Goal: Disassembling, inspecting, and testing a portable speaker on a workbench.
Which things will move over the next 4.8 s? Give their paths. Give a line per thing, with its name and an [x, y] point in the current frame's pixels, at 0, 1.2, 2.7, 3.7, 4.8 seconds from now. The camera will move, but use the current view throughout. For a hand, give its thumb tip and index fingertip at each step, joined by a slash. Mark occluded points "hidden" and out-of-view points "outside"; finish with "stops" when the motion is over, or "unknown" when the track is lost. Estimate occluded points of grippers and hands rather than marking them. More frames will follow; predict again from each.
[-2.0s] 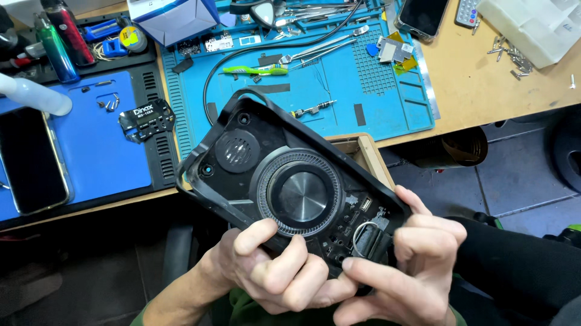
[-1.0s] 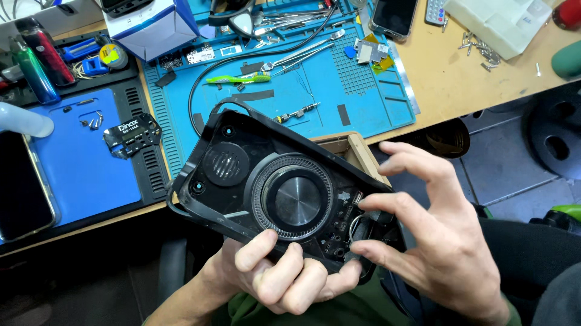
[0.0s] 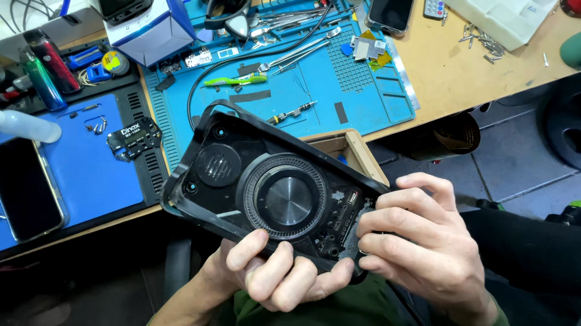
black speaker control panel with round knob: [278, 193] [272, 194] [275, 204] stops
left hand: [347, 264]/[342, 249] [334, 269]/[339, 249] [350, 274]/[323, 256] [347, 273]/[321, 258] [350, 270]/[312, 254]
right hand: [362, 267]/[365, 251] [316, 243]/[319, 218] [411, 266]/[352, 200] [405, 273]/[347, 208] [396, 279]/[336, 210]

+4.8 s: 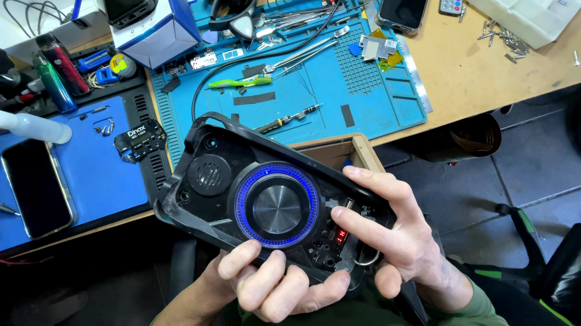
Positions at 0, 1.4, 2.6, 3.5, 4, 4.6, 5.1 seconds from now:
black speaker control panel with round knob: [273, 205] [272, 204] [274, 204] [276, 202] [277, 203] [252, 207] [250, 207]
left hand: [348, 278]/[308, 261] [346, 276]/[321, 263] [347, 275]/[309, 264] [348, 271]/[305, 263] [351, 273]/[307, 265] [341, 270]/[307, 261] [337, 275]/[317, 266]
right hand: [394, 294]/[336, 215] [396, 289]/[336, 213] [403, 293]/[337, 216] [425, 311]/[493, 230] [474, 321]/[431, 213] [251, 232]/[226, 199] [238, 227]/[255, 201]

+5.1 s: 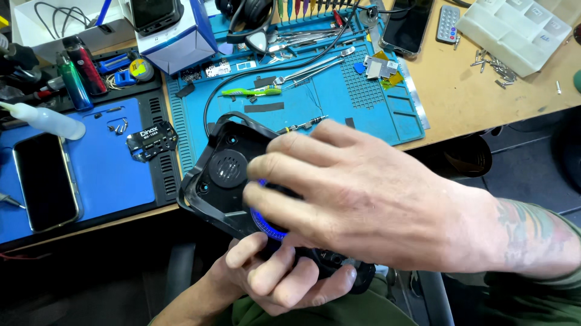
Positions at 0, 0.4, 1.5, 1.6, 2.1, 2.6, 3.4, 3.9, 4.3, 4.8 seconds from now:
black speaker control panel with round knob: [274, 201] [276, 201] [286, 197] [288, 197] [292, 196] [301, 233] [317, 165] [296, 173] [284, 177] [263, 166]
wooden speaker cabinet with red drivers: [357, 169] [357, 169] [357, 169] [357, 169] [367, 180] [313, 271] [303, 241] [297, 244] [292, 241] [292, 241]
left hand: [349, 273]/[333, 261] [347, 269]/[344, 260] [347, 271]/[352, 262] [352, 273]/[354, 261] [341, 257]/[355, 254] [318, 256]/[325, 236] [314, 205]/[289, 140] [290, 212]/[263, 149] [280, 215]/[249, 158] [246, 209]/[219, 146]
right hand: [269, 214]/[286, 192] [263, 214]/[271, 171] [307, 226]/[294, 170] [346, 216]/[333, 154] [376, 173]/[352, 144] [365, 230]/[346, 168] [365, 227]/[369, 147] [363, 227]/[358, 150] [312, 218]/[310, 133] [282, 203]/[288, 124]

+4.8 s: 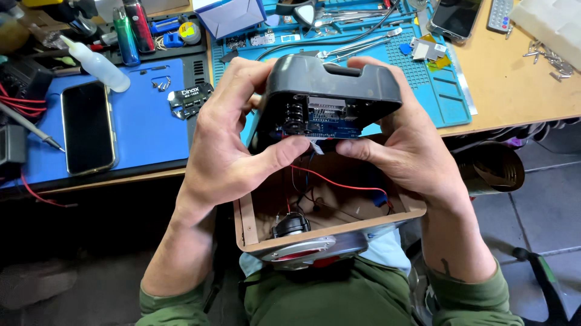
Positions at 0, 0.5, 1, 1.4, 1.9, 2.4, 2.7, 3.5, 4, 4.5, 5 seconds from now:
black speaker control panel with round knob: [325, 100] [335, 105] [329, 104] [332, 101] [333, 102] [330, 101] [331, 104] [327, 107] [329, 100] [340, 96] [345, 100]
left hand: [306, 138]/[288, 68] [307, 147]/[303, 81] [296, 141]/[292, 80] [298, 141]/[294, 81] [300, 142]/[295, 82] [296, 141]/[293, 82] [295, 146]/[293, 81] [293, 148]/[293, 105] [298, 151]/[290, 98] [307, 138]/[298, 83] [311, 137]/[298, 90]
right hand: [336, 147]/[351, 66] [352, 149]/[364, 77] [343, 150]/[352, 83] [343, 149]/[354, 89] [346, 148]/[354, 92] [346, 146]/[351, 96] [348, 150]/[354, 93] [343, 142]/[357, 79] [349, 140]/[364, 57] [364, 136]/[370, 58] [356, 135]/[378, 73]

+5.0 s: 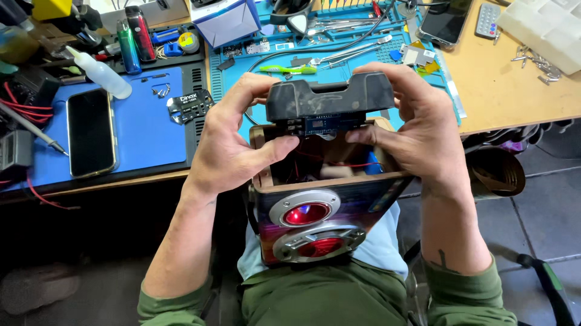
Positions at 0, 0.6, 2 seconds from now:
black smartphone in clear case: [92, 132] [92, 132] [86, 119]
left hand: [296, 137]/[284, 93] [289, 147]/[278, 86] [112, 112]/[64, 114]
right hand: [342, 136]/[360, 76] [372, 149]/[391, 62] [425, 183]/[447, 130]

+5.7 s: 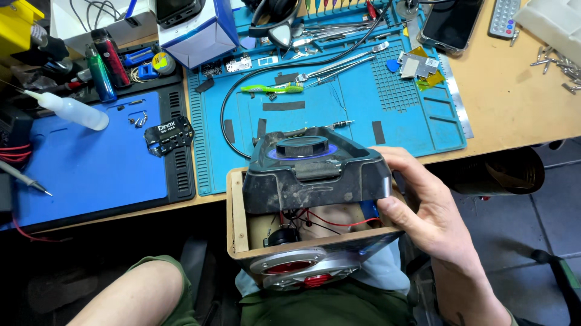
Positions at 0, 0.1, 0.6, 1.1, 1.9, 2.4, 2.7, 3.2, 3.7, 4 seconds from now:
black speaker control panel with round knob: [314, 170] [314, 169] [315, 171] [315, 168] [298, 161] [294, 162] [275, 184] [291, 156] [287, 165] [266, 213]
right hand: [382, 199]/[369, 162] [381, 198]/[369, 163] [381, 198]/[365, 162] [384, 198]/[367, 160] [336, 192]/[342, 129] [321, 204]/[312, 139] [311, 218]/[306, 155] [315, 185]/[321, 124] [317, 195]/[324, 138] [340, 248]/[331, 204]

